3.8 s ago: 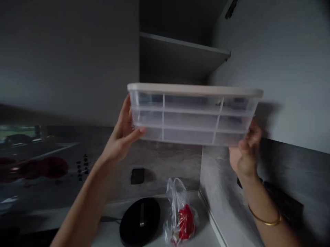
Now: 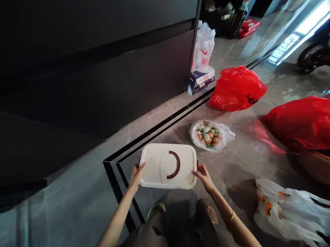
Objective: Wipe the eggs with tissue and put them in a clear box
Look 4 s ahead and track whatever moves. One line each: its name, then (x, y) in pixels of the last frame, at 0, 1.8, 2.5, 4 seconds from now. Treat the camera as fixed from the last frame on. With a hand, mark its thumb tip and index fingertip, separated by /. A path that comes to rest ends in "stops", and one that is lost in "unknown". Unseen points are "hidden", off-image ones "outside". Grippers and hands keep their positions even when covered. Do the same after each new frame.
white lid with brown handle: (168, 165) (166, 180) hidden (119, 185)
clear two-tier stacked trays: hidden (165, 152) hidden (142, 179)
right hand: (193, 172)/(197, 170) (194, 186)/(198, 171) (164, 190)/(161, 181) (205, 137)/(206, 134)

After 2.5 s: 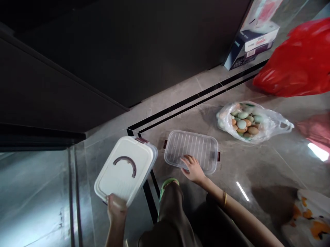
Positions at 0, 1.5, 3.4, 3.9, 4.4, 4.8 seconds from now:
white lid with brown handle: hidden (139, 152) (169, 153) (191, 153) stops
clear two-tier stacked trays: hidden (160, 152) hidden hidden hidden (209, 143)
clear single ribbed tray: (191, 152) (216, 144) stops
right hand: (182, 168)/(180, 159) (240, 123)/(243, 120) (220, 153)/(213, 144) (224, 154)/(223, 147) (222, 155)/(225, 149) (221, 158)/(225, 151)

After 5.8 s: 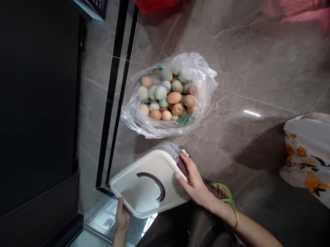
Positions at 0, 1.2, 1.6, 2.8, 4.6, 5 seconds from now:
white lid with brown handle: (150, 184) (151, 183) (149, 183) (131, 205) (167, 179) (165, 178)
clear two-tier stacked trays: (166, 149) (165, 149) (164, 149) (142, 166) (147, 165) (151, 162)
left hand: (121, 195)/(126, 189) (122, 195)/(126, 188) (120, 194)/(126, 188) (109, 219)/(118, 208) (141, 205)/(136, 184) (152, 211)/(150, 189)
right hand: (177, 176)/(181, 155) (177, 176)/(186, 152) (175, 177)/(181, 155) (155, 211)/(159, 173) (200, 176)/(205, 159) (187, 172)/(191, 148)

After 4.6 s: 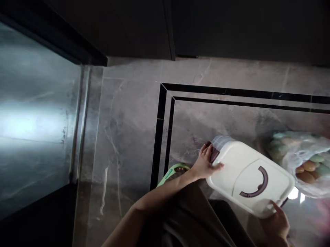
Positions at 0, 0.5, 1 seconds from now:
clear two-tier stacked trays: (221, 143) (224, 145) (228, 148)
left hand: (225, 167)/(213, 144) (219, 177)/(207, 156) (221, 178)/(208, 154)
right hand: (257, 203)/(264, 200) (275, 200)/(271, 187) (277, 205)/(269, 194)

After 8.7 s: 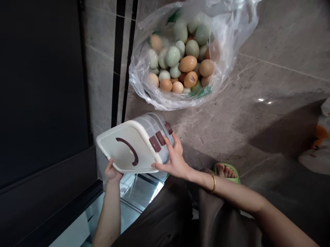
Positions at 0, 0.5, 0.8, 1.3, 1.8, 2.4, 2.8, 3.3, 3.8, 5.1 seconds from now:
white lid with brown handle: (127, 148) (120, 159) (119, 160) (130, 188) (131, 198) (124, 166) (127, 149) (129, 147) (131, 146) (133, 148)
clear two-tier stacked trays: (150, 130) (132, 143) (131, 142) (132, 160) (127, 170) (149, 139) (155, 127) (160, 127) (161, 125) hidden
left hand: (113, 158)/(117, 154) (110, 160)/(116, 154) (109, 160)/(119, 153) (122, 187)/(125, 181) unknown
right hand: (152, 168)/(162, 136) (140, 187)/(150, 150) (138, 191)/(148, 151) (164, 200)/(153, 173) (171, 203)/(166, 176) (151, 188)/(154, 157) (152, 165)/(160, 137) (156, 158)/(164, 133) (157, 157)/(165, 131) (158, 140)/(165, 143)

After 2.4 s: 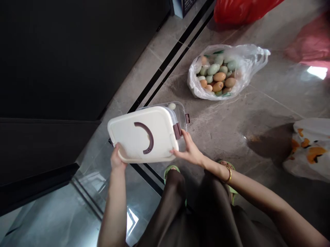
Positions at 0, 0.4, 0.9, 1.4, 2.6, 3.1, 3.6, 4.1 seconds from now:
white lid with brown handle: (143, 134) (150, 122) (152, 121) (153, 121) (155, 123) (155, 123) (154, 126) (207, 171)
clear two-tier stacked trays: (173, 119) (179, 112) (181, 114) (182, 114) hidden hidden hidden (153, 124)
left hand: (118, 145)/(122, 141) (125, 130)/(129, 128) (127, 128)/(131, 126) (128, 128)/(132, 126) (121, 125)/(125, 129) (120, 134)/(122, 129) (120, 142)/(119, 136) (165, 169)/(167, 169)
right hand: (171, 152)/(178, 129) (174, 136)/(183, 119) (177, 133)/(184, 119) (178, 133)/(185, 118) (186, 116)/(187, 123) (186, 120)/(186, 120) (184, 134)/(186, 125) (230, 160)/(232, 157)

